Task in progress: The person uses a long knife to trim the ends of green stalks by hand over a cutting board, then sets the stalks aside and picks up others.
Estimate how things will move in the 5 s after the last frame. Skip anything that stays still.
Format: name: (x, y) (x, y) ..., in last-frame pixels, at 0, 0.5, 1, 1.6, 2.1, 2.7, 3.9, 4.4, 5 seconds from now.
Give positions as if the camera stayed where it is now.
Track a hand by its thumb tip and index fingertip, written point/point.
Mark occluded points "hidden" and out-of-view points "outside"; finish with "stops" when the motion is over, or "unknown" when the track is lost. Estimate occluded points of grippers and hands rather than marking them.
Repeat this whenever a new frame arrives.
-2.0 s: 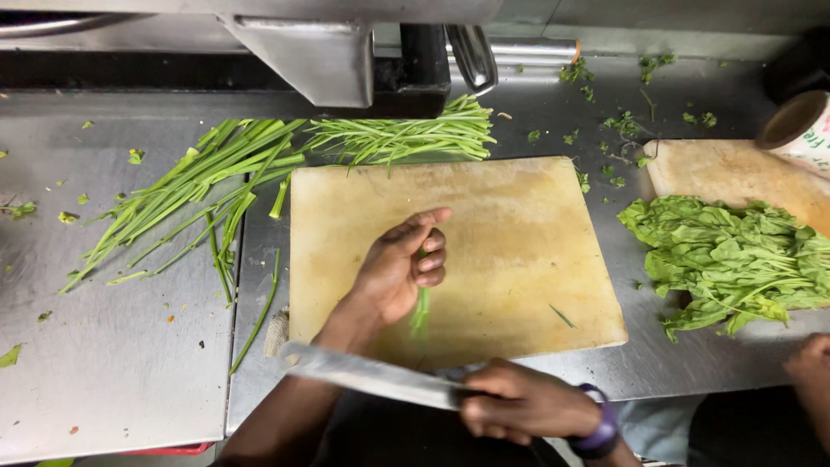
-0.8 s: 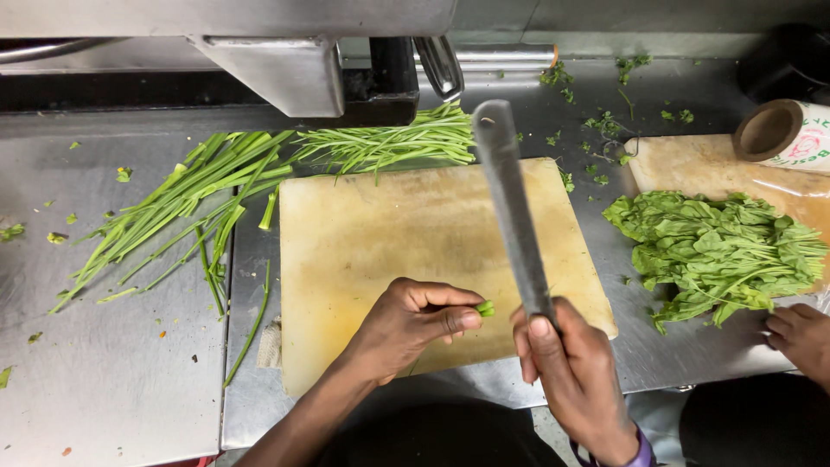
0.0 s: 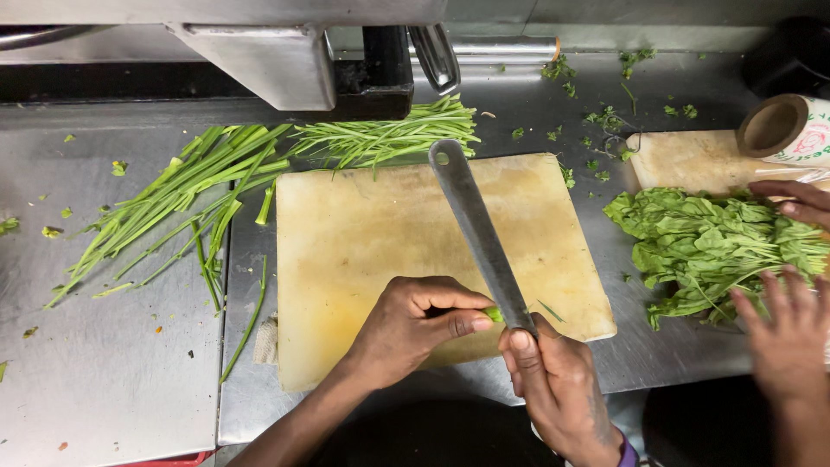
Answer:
long knife with red handle: (485, 246) (480, 245) (458, 250) (472, 242) (467, 242) (450, 240) (465, 268) (519, 246) (528, 248)
short green stalk: (477, 317) (489, 319) (503, 321) (516, 315) (522, 314) (504, 309) (425, 137) hidden hidden
left hand: (482, 324)/(490, 310) (483, 326)/(498, 310) (484, 330)/(489, 323) (479, 326)/(484, 312) (474, 324)/(474, 324) (459, 323)/(464, 315) (438, 152)/(426, 153) (388, 174)/(386, 153) (286, 179)/(287, 165)
right hand: (517, 334)/(502, 352) (511, 325)/(501, 345) (488, 331)/(489, 344) (502, 319)/(495, 345) (489, 323)/(478, 346) (473, 321)/(463, 354) (491, 328)/(487, 361) (533, 302)/(513, 321) (519, 312)/(517, 299)

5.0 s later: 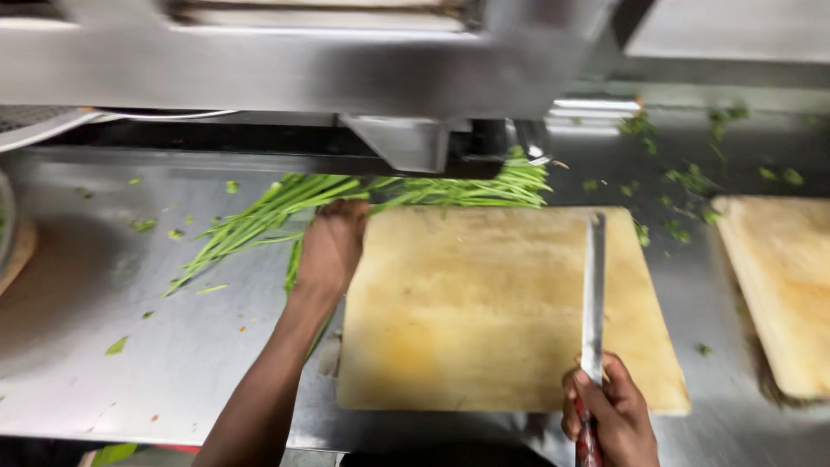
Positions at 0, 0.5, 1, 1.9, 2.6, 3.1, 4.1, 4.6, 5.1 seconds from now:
long knife with red handle: (593, 309) (625, 264) (595, 302) (575, 317) (578, 313) (597, 288) (542, 288) (529, 285) (521, 288)
long green stalk: hidden (533, 405) (531, 416) (512, 417) (557, 422) (608, 412) (614, 412) (602, 419) (607, 410)
left hand: (363, 220)/(366, 207) (547, 397)/(557, 365) (551, 414)/(567, 392) (573, 431)/(590, 398) (555, 422)/(556, 389) (527, 396)/(529, 374) (529, 401)/(540, 380) (529, 394)/(534, 375) (518, 387)/(513, 377)
right hand: (579, 377)/(577, 362) (597, 388)/(577, 374) (623, 427)/(596, 427) (603, 425)/(577, 420) (591, 416)/(568, 423) (598, 398)/(573, 410) (556, 391)/(540, 405) (548, 389)/(531, 402) (545, 384)/(526, 399)

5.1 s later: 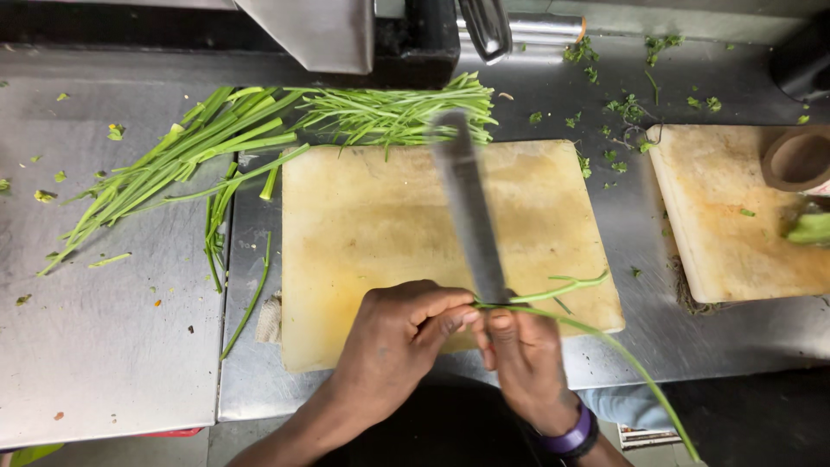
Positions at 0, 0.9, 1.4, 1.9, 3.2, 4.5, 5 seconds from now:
long knife with red handle: (472, 218) (443, 221) (355, 322) (338, 397) (739, 183) (549, 231) (579, 213)
long green stalk: (571, 318) (520, 308) (454, 334) (433, 241) (492, 293) (462, 311) (501, 309)
left hand: (472, 314)/(467, 306) (464, 319)/(466, 311) (476, 243)/(506, 270) (466, 156)/(487, 162) (548, 307)/(558, 306) (537, 347)/(547, 302) (516, 327)/(518, 291)
right hand: (497, 310)/(478, 327) (480, 316)/(458, 333) (440, 372)/(445, 414) (460, 412)/(471, 425) (571, 316)/(573, 287) (566, 335)/(541, 332) (555, 324)/(537, 334)

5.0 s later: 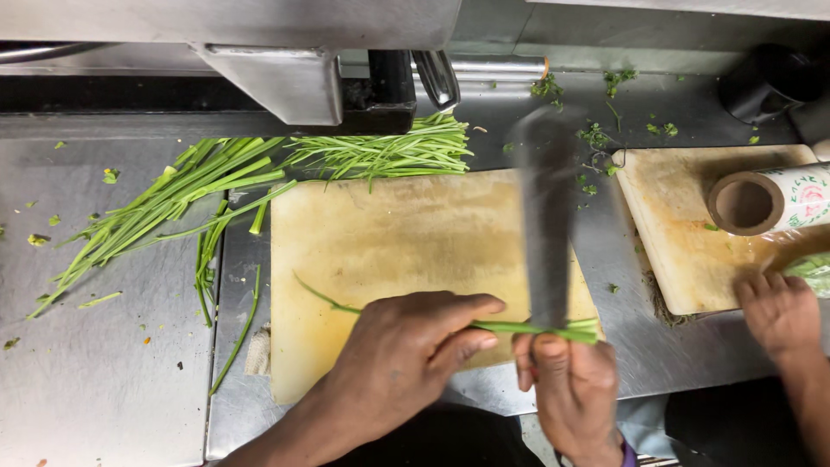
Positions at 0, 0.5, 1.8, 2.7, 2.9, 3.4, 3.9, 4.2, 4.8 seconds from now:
long knife with red handle: (549, 231) (511, 244) (485, 237) (454, 232) (463, 228) (455, 226) (428, 254) (398, 287) (447, 305)
long green stalk: (480, 326) (509, 333) (538, 316) (511, 307) (493, 305) (490, 297) (438, 366) (442, 347) (405, 159)
left hand: (492, 341)/(492, 306) (496, 348)/(496, 324) (473, 326)/(474, 320) (461, 319)/(463, 321) (457, 331)/(459, 317) (452, 320)/(451, 317) (418, 298)/(446, 321) (450, 289)/(471, 313) (403, 133)/(400, 153)
right hand: (533, 337)/(518, 349) (520, 339)/(503, 350) (492, 326)/(472, 347) (482, 313)/(462, 340) (478, 315)/(464, 342) (472, 311)/(458, 338) (467, 324)/(463, 368) (452, 342)/(461, 387) (499, 357)/(481, 390)

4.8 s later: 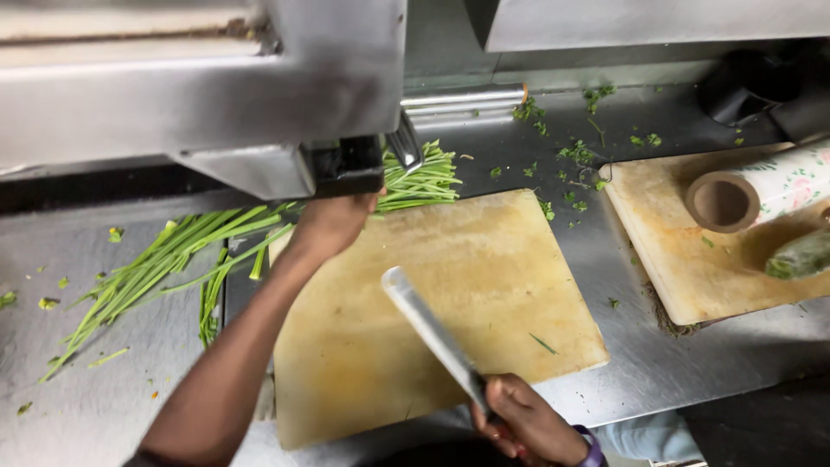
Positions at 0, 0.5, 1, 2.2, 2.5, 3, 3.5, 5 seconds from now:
long knife with red handle: (438, 340) (497, 305) (499, 292) (450, 298) (439, 303) (435, 296) (487, 263) (420, 279)
long green stalk: (228, 265) (228, 265) (221, 269) (391, 393) (385, 392) (399, 403) (442, 385) (505, 354)
left hand: (377, 177)/(378, 196) (395, 185)/(390, 167) (268, 244)/(262, 230) (456, 400)/(457, 379) (453, 410)/(459, 389) (446, 408)/(444, 386) (445, 398)/(444, 378) (438, 388)/(439, 370)
right hand: (492, 390)/(480, 424) (526, 353)/(510, 396) (507, 358)/(501, 342) (504, 388)/(503, 394) (494, 392)/(497, 399) (490, 391)/(484, 403) (511, 372)/(501, 393) (461, 375)/(456, 401)

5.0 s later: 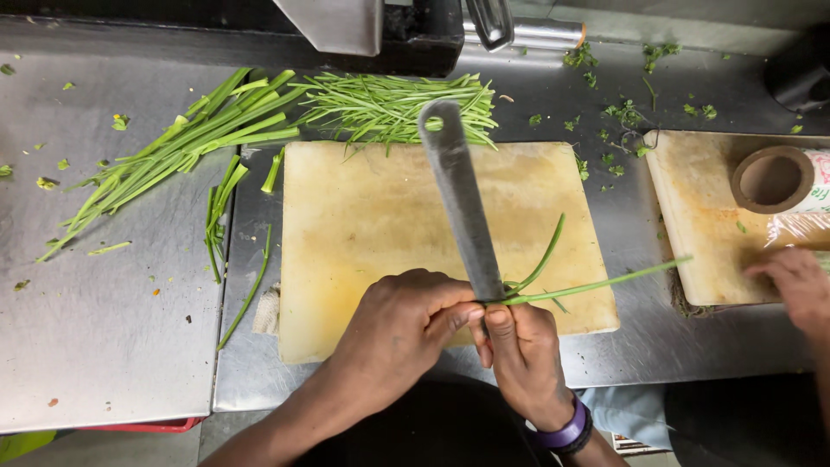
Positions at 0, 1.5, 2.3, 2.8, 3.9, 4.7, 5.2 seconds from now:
long knife with red handle: (464, 208) (435, 240) (576, 205) (568, 188) (518, 224) (560, 220) (568, 212)
long green stalk: (551, 293) (470, 304) (452, 287) (460, 333) (494, 319) (508, 317) (506, 315)
left hand: (477, 314)/(479, 298) (416, 253)/(467, 300) (478, 259)/(489, 284) (493, 304)/(496, 336) (522, 328)/(534, 306) (508, 325)/(517, 303) (499, 326)/(503, 299)
right hand: (495, 309)/(479, 335) (481, 303)/(468, 349) (539, 309)/(534, 299) (527, 293)/(520, 276) (554, 338)/(537, 334) (556, 335)/(532, 339) (553, 327)/(529, 331)

